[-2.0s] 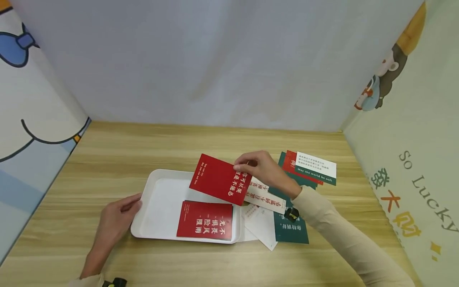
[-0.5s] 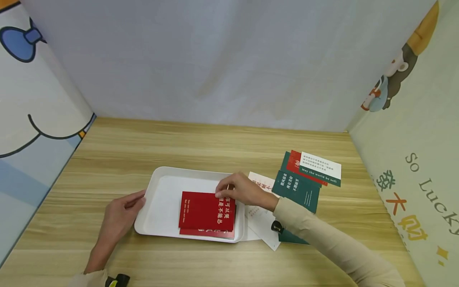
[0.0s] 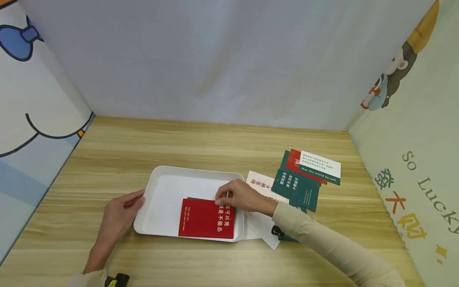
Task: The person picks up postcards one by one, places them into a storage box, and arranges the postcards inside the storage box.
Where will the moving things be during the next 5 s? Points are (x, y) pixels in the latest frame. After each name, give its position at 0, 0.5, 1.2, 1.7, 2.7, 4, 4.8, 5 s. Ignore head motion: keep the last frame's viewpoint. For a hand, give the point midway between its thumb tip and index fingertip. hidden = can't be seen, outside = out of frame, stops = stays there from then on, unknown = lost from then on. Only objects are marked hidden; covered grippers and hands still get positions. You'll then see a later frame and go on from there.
cream postcard with red text: (264, 187) (264, 187) (264, 187) (264, 187) (264, 187) (264, 187) (271, 194) (272, 194)
right hand: (214, 200) (215, 199) (216, 200) (215, 194) (245, 164) (254, 179) stops

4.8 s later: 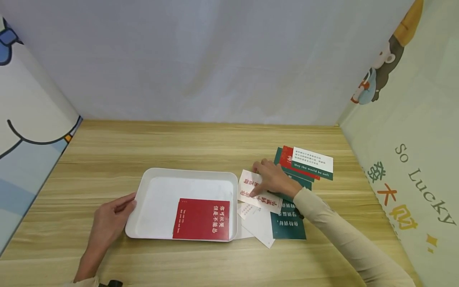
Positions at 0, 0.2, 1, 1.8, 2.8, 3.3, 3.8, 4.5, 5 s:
cream postcard with red text: (260, 192) (261, 193) (262, 189) (262, 174) (255, 164) (254, 161) (249, 161) (237, 171) (229, 178)
right hand: (247, 181) (248, 180) (249, 169) (254, 153) (251, 143) (249, 141) (244, 139) (231, 149) (223, 154)

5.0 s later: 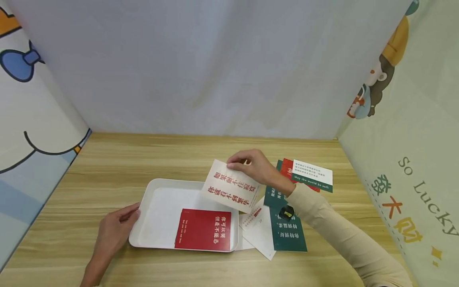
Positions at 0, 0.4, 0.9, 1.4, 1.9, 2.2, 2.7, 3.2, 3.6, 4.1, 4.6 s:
cream postcard with red text: (230, 187) (225, 193) (220, 200) (214, 204) (207, 214) (204, 223) (203, 228) stops
right hand: (225, 164) (219, 170) (212, 177) (207, 181) (198, 193) (194, 200) (192, 207) (194, 209) (195, 205) (220, 187) (246, 181)

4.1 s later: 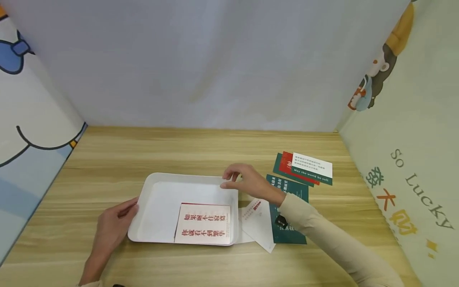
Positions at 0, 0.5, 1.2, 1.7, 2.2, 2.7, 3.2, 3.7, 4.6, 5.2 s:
green postcard with white heading and fine print: (288, 191) (288, 191) (288, 191) (288, 191) (292, 193) (293, 195) stops
right hand: (220, 181) (245, 176) (269, 178) (276, 181) (278, 184) (279, 184) (281, 185) (281, 182) (281, 179) (281, 178)

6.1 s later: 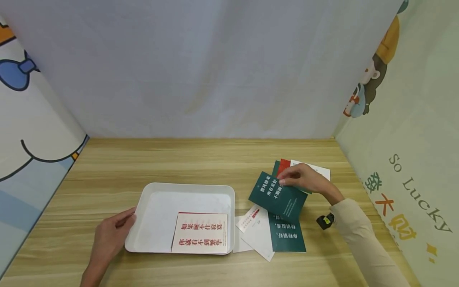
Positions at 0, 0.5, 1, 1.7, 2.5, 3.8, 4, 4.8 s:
green postcard with white heading and fine print: (278, 198) (264, 198) (250, 207) (231, 217) (215, 223) (203, 232) stops
right hand: (274, 179) (260, 181) (247, 188) (228, 196) (214, 202) (198, 210) (199, 208) (204, 209)

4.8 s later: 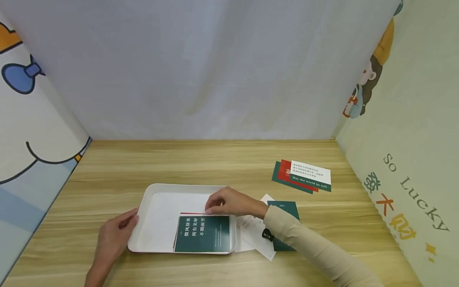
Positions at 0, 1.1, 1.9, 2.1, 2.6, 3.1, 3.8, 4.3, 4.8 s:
green postcard with three large white text lines: (285, 213) (285, 213) (285, 213) (285, 213) (285, 213) (285, 213) (285, 213) (295, 222) (296, 222)
right hand: (205, 209) (230, 190) (254, 181) (260, 181) (267, 185) (271, 194) (271, 202) (274, 204) (276, 202)

